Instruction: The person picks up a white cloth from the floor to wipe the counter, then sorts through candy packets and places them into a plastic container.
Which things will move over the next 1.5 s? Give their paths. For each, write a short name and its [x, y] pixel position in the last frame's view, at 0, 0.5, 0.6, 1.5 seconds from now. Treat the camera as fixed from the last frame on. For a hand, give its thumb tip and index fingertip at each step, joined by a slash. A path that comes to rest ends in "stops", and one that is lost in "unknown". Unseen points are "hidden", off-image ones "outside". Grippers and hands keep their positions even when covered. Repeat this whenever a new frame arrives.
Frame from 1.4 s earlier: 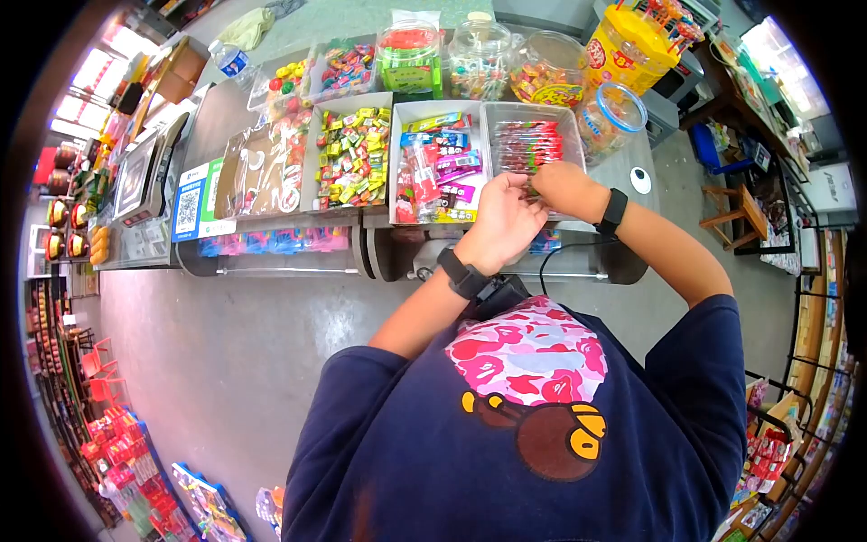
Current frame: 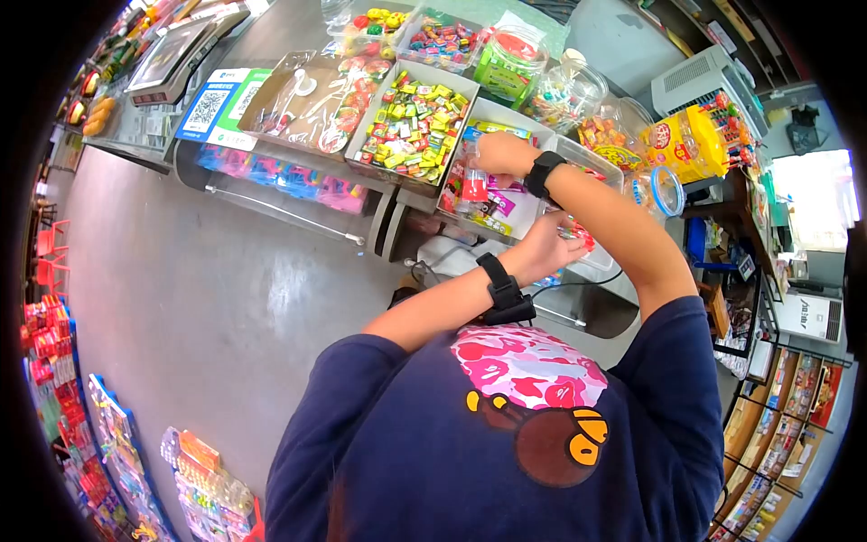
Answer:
red and clear candy packet: [474, 184] [476, 202] [483, 201] [463, 202]
left hand: [569, 214]/[577, 212] [572, 202]/[591, 208] [573, 200]/[593, 208] [579, 200]/[600, 211]
right hand: [470, 158]/[494, 167] [449, 187]/[461, 191] [449, 192]/[465, 191] [472, 178]/[468, 180]

